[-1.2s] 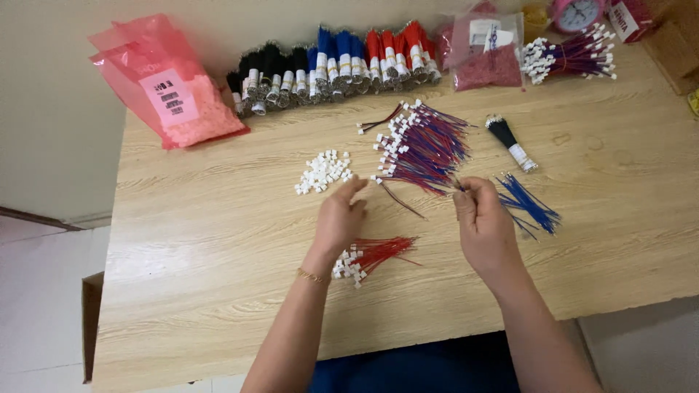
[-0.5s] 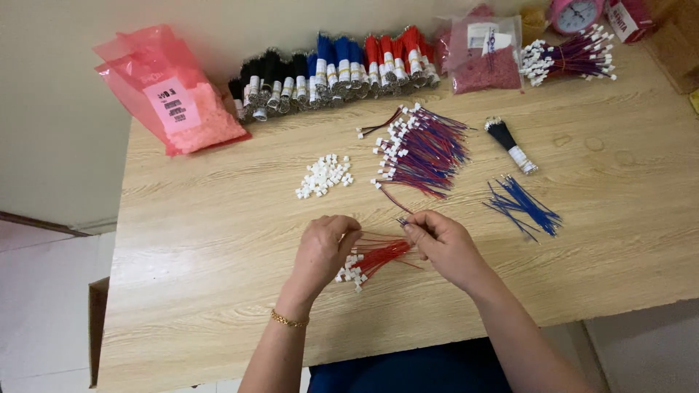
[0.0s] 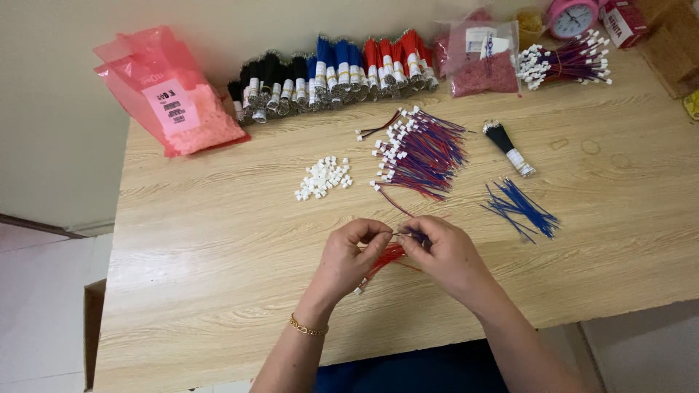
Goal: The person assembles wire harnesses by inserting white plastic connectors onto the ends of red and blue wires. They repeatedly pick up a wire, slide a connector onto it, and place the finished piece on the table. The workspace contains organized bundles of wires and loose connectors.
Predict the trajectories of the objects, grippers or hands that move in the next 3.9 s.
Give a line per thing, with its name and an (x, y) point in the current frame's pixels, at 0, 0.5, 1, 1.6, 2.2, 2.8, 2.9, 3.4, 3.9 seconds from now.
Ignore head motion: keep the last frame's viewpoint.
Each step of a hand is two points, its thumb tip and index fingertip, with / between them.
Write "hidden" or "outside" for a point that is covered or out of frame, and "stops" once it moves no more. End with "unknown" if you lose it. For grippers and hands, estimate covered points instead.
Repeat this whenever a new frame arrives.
small bunch of blue wires: (413, 235) (410, 232) (408, 232) (402, 231) (400, 232) (400, 227) (399, 227) (425, 221) (420, 223)
red wire with white connector: (390, 234) (387, 231) (387, 233) (385, 232) (384, 233) (383, 231) (382, 230) (402, 222) (403, 221)
left hand: (388, 236)/(390, 233) (377, 226)/(387, 223) (378, 227)/(388, 226) (375, 226)/(385, 224) (375, 227)/(384, 227) (373, 225)/(384, 224) (374, 223)/(384, 220) (396, 215)/(401, 207) (397, 218)/(403, 221)
right hand: (401, 242)/(403, 233) (397, 232)/(398, 228) (394, 236)/(400, 233) (393, 237)/(398, 236) (393, 237)/(399, 236) (391, 233)/(398, 233) (388, 233)/(394, 233) (416, 225)/(422, 227) (410, 226)/(410, 227)

